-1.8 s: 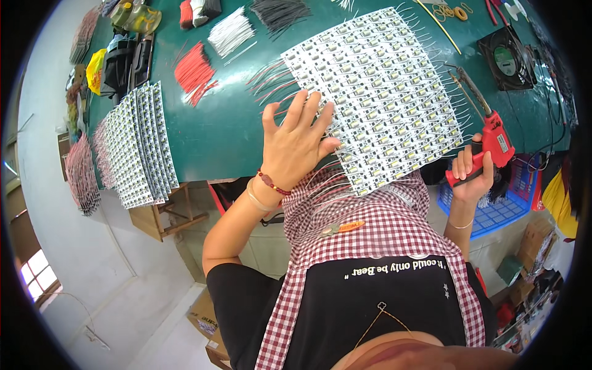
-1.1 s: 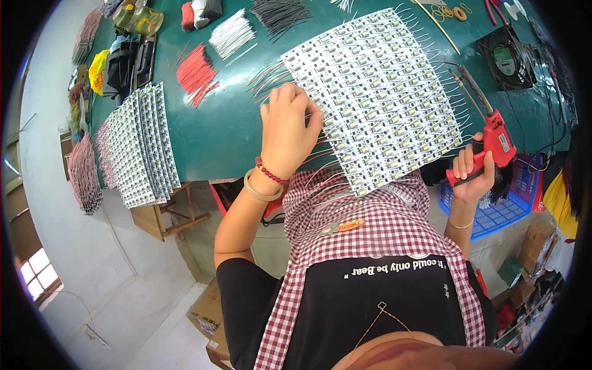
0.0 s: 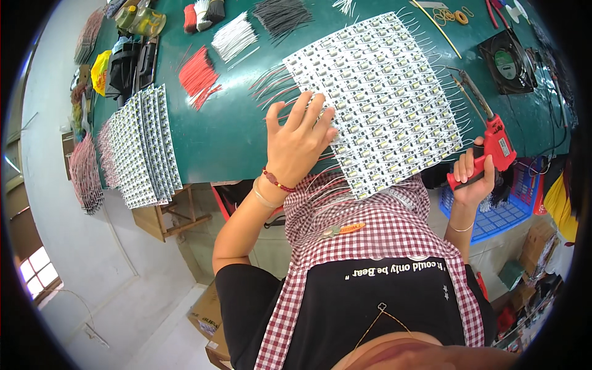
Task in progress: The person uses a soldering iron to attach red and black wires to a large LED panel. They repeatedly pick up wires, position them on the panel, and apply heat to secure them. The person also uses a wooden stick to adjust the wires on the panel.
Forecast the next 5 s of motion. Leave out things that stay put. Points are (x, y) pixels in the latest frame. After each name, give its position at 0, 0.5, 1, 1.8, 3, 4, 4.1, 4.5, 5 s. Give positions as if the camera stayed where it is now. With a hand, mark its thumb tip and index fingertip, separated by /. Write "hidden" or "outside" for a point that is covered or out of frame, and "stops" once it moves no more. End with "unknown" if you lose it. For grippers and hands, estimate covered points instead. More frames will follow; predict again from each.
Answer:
red soldering gun: (495, 138) (496, 139) (496, 140) (497, 140) (499, 141) (508, 110) (510, 115) (514, 119) (518, 125)
left hand: (328, 127)/(328, 113) (328, 123)/(327, 100) (331, 125)/(324, 101) (323, 104)/(316, 79) (316, 89)/(310, 65) (308, 31)/(303, 22) (308, 28)/(303, 20) (309, 26)/(309, 21) (280, 14)/(289, 11)
right hand: (491, 154)/(477, 138) (491, 155)/(477, 138) (492, 155)/(478, 138) (493, 155)/(480, 137) (494, 156)/(482, 139) (506, 134)/(486, 115) (508, 138)/(488, 118) (510, 140)/(492, 121) (512, 145)/(495, 125)

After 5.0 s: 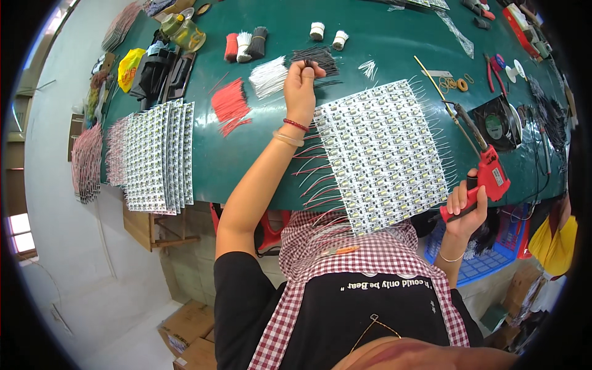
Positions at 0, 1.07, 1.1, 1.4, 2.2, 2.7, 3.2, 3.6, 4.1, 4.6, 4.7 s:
red soldering gun: (490, 168) (487, 162) (487, 162) (488, 164) (490, 162) (500, 143) (397, 114) (390, 120) (404, 119) (398, 135) (399, 138)
small bunch of black wires: (309, 67) (325, 80) (326, 82) (328, 85) (316, 76) (323, 82) (363, 155) (362, 157) (319, 112) (324, 111) (324, 110)
left hand: (310, 65)/(317, 63) (326, 81)/(326, 83) (327, 83)/(327, 85) (328, 91)/(328, 88) (316, 73)/(323, 71) (326, 82)/(333, 82) (365, 157)/(362, 154) (361, 159)/(359, 157) (314, 114)/(319, 108) (320, 117)/(330, 112) (319, 117)/(331, 111)
right hand: (485, 185)/(471, 170) (483, 180)/(467, 166) (483, 180)/(467, 166) (484, 182)/(468, 168) (486, 181)/(469, 167) (487, 167)/(474, 143) (375, 155)/(379, 144) (373, 157)/(377, 149) (398, 142)/(393, 137) (389, 159)/(390, 158) (389, 161)/(388, 157)

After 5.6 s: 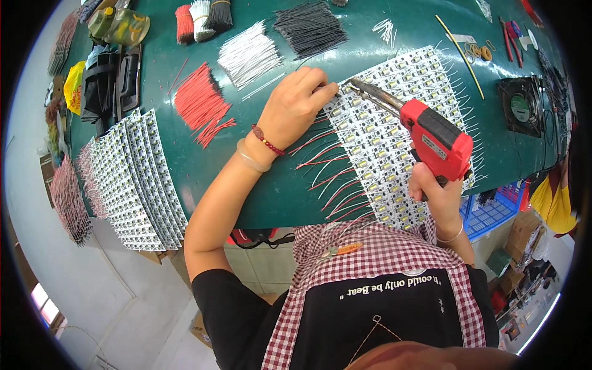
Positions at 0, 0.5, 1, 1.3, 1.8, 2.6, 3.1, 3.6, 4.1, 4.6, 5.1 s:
red soldering gun: (426, 132) (439, 140) (430, 143) (428, 145) (437, 144) (437, 153) (434, 158) (428, 157) (434, 157) (445, 155) (453, 165)
small bunch of black wires: (326, 87) (332, 97) (335, 98) (336, 97) (336, 97) (341, 108) (343, 107) (344, 106) (344, 104) (344, 105) (350, 113)
left hand: (320, 96)/(332, 89) (324, 109)/(337, 100) (327, 111)/(341, 101) (330, 111)/(342, 100) (329, 111)/(341, 101) (333, 124)/(347, 111) (335, 122)/(348, 110) (338, 121)/(344, 111) (336, 121)/(346, 109) (338, 121)/(348, 109) (340, 129)/(355, 116)
right hand: (416, 164)/(412, 149) (425, 172)/(423, 177) (419, 174)/(414, 163) (416, 177)/(415, 165) (421, 177)/(419, 169) (427, 183)/(421, 172) (422, 189)/(419, 179) (419, 186)/(414, 172) (422, 187)/(418, 175) (430, 186)/(426, 170) (441, 193)/(431, 176)

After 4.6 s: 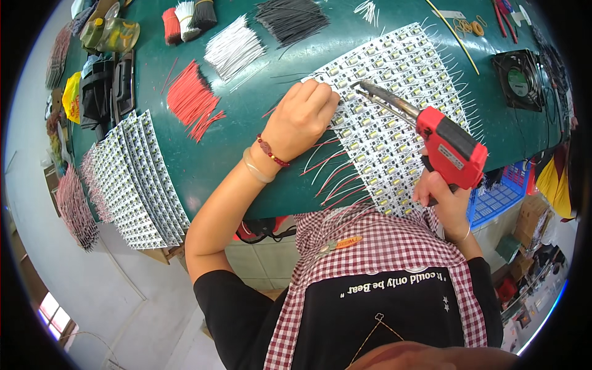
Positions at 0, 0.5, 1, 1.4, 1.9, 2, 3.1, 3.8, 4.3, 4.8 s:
red soldering gun: (442, 141) (451, 151) (432, 154) (429, 157) (437, 157) (438, 158) (445, 162) (457, 157) (461, 157) (464, 158)
small bunch of black wires: (332, 92) (338, 101) (338, 106) (341, 105) (342, 104) (340, 103) (332, 99) (321, 110) (324, 76) (315, 72)
left hand: (327, 110)/(336, 96) (329, 118)/(343, 103) (331, 120)/(344, 107) (335, 121)/(346, 107) (333, 119)/(345, 107) (332, 119)/(343, 108) (319, 110)/(334, 99) (318, 113)/(319, 109) (324, 85)/(318, 81) (318, 81)/(311, 76)
right hand: (427, 174)/(422, 157) (438, 181)/(429, 163) (424, 184)/(416, 168) (422, 184)/(419, 194) (426, 186)/(420, 164) (425, 186)/(419, 165) (431, 190)/(428, 194) (447, 188)/(435, 162) (454, 187)/(441, 162) (455, 187)/(442, 162)

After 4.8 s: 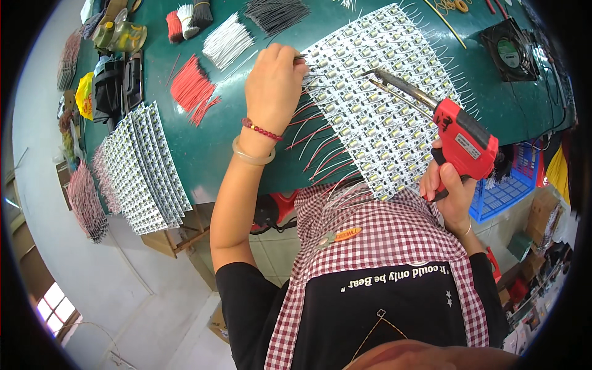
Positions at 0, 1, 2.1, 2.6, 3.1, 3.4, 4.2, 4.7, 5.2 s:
red soldering gun: (456, 132) (432, 147) (423, 147) (428, 146) (440, 130) (427, 134) (427, 138) (427, 138) (433, 132)
small bunch of black wires: (300, 58) (331, 98) (334, 99) (334, 97) (377, 157) (386, 170) (390, 168) (387, 166) (391, 173)
left hand: (304, 66)/(297, 62) (328, 101)/(332, 97) (330, 100)/(335, 96) (329, 99)/(335, 94) (370, 156)/(369, 154) (382, 172)/(379, 169) (381, 170)/(383, 168) (378, 166)/(380, 161) (383, 175)/(386, 169)
right hand: (447, 163)/(434, 139) (421, 174)/(417, 176) (411, 173)/(407, 162) (416, 175)/(411, 158) (402, 177)/(408, 135) (393, 177)/(395, 158) (394, 170)/(396, 163) (393, 170)/(396, 161) (405, 172)/(406, 139)

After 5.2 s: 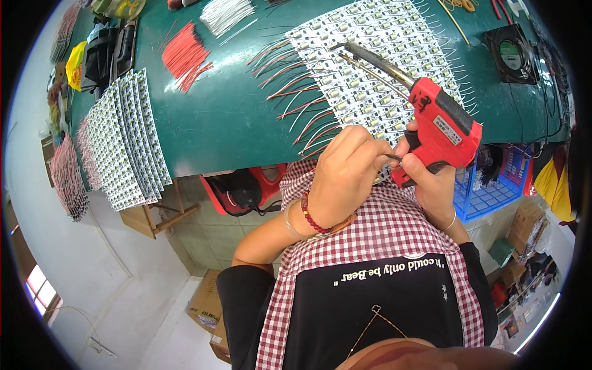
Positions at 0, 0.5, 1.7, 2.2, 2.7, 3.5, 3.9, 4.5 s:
red soldering gun: (437, 117) (446, 133) (437, 151) (426, 149) (437, 151) (534, 141) (562, 165) (553, 136)
small bunch of black wires: (390, 156) (333, 86) (338, 84) (338, 84) (338, 85) hidden hidden hidden
left hand: (381, 158)/(385, 151) (326, 96)/(338, 88) (330, 99)/(339, 87) (331, 99)/(339, 87) (332, 99)/(337, 89) (330, 96)/(339, 87) (304, 93)/(312, 87) (305, 115)/(316, 110)
right hand: (405, 156)/(408, 123) (436, 159)/(426, 136) (418, 175)/(417, 154) (411, 172)/(409, 161) (419, 173)/(417, 152) (524, 150)/(518, 136) (557, 168)/(554, 150) (546, 131)/(542, 127)

